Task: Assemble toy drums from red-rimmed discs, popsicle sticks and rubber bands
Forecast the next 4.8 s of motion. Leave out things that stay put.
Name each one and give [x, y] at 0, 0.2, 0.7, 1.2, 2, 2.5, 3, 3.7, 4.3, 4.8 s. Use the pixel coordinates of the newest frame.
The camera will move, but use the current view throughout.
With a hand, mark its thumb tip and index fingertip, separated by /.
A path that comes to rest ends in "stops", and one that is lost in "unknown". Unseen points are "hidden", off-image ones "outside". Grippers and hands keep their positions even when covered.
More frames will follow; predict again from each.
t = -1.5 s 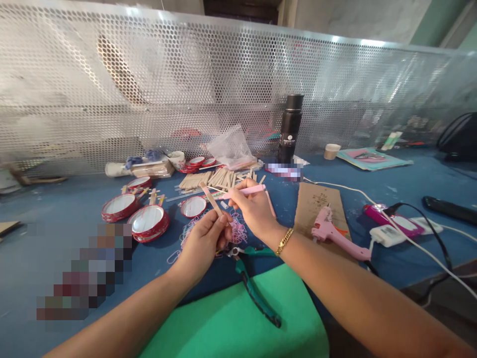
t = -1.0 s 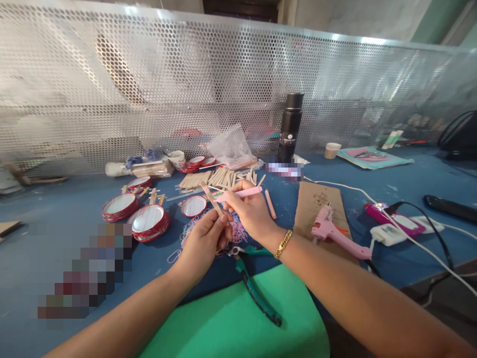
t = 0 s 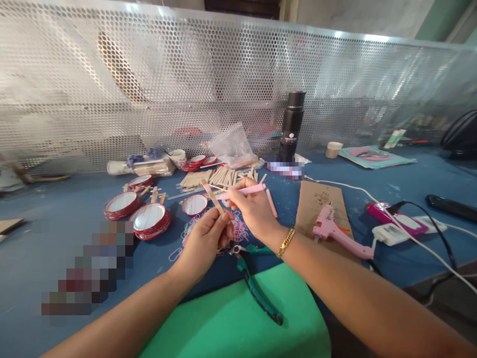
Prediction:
wooden popsicle stick: [214, 199] [214, 199] [213, 199] [214, 199] [210, 192] [204, 193] [204, 194] [222, 209] stops
pink marker pen: [244, 192] [245, 190] [246, 190] [243, 193] [250, 187] [232, 196] [236, 193] [242, 210] [252, 196] [244, 197]
left hand: [236, 212]/[231, 224] [235, 211]/[231, 222] [234, 210]/[231, 220] [236, 210]/[231, 222] [229, 204]/[227, 216] [223, 202]/[223, 212] [220, 202]/[217, 220] [226, 202]/[221, 210] [219, 199]/[215, 206] [223, 203]/[216, 204]
right hand: [227, 190]/[232, 197] [228, 189]/[233, 196] [230, 191]/[235, 199] [228, 192]/[234, 199] [234, 180]/[232, 186] [226, 203]/[222, 194] [231, 199]/[226, 192] [228, 209]/[224, 201] [240, 193]/[244, 199] [234, 195]/[237, 200]

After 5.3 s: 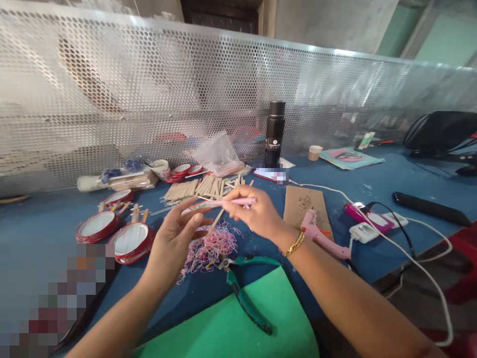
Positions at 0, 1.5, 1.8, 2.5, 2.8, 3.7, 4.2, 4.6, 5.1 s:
pink marker pen: [230, 203] [233, 224] stops
thin wooden stick: hidden hidden hidden [231, 233] [219, 216] [204, 214] [161, 205] [227, 244] [250, 307]
left hand: [205, 213]/[200, 203] [158, 214]/[166, 209] [169, 217]/[177, 211] [219, 234]/[225, 238] [209, 226]/[217, 225] [206, 222]/[213, 225] [173, 211]/[187, 214] [224, 246]/[231, 255] [258, 324]/[243, 311]
right hand: [224, 205]/[225, 209] [219, 202]/[217, 206] [216, 200]/[216, 200] [243, 236]/[245, 239] [311, 232]/[310, 234] [269, 252]/[263, 260] [274, 258]/[262, 264] [271, 257]/[264, 268] [226, 220]/[221, 223]

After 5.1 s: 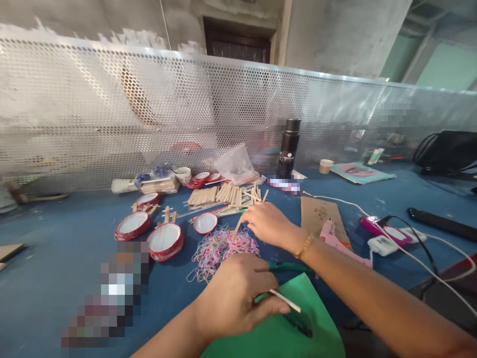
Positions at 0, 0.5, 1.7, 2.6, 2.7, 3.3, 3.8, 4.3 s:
wooden popsicle stick: [238, 226] [238, 198] [240, 208] [255, 248] [254, 246] [244, 239] [243, 241] [232, 234]
thin wooden stick: [285, 300] [275, 274] [263, 261] [266, 251] [266, 251] [265, 251] [262, 255] [251, 258]
pink hot glue gun: [333, 239] [333, 239] [333, 239] [333, 239] [333, 239] [336, 236] [344, 212] [279, 231]
left hand: [297, 314]/[275, 306] [280, 279]/[268, 284] [265, 254]/[267, 257] [261, 235]/[253, 251] [261, 236]/[254, 249] [252, 230]/[245, 223] [247, 221]/[246, 226] [232, 213]/[232, 208]
right hand: [249, 223]/[244, 226] [240, 215]/[241, 216] [257, 219]/[252, 222] [253, 225]/[241, 216] [250, 226]/[241, 212] [347, 253]/[342, 245] [350, 227]/[340, 200] [280, 237]/[268, 242]

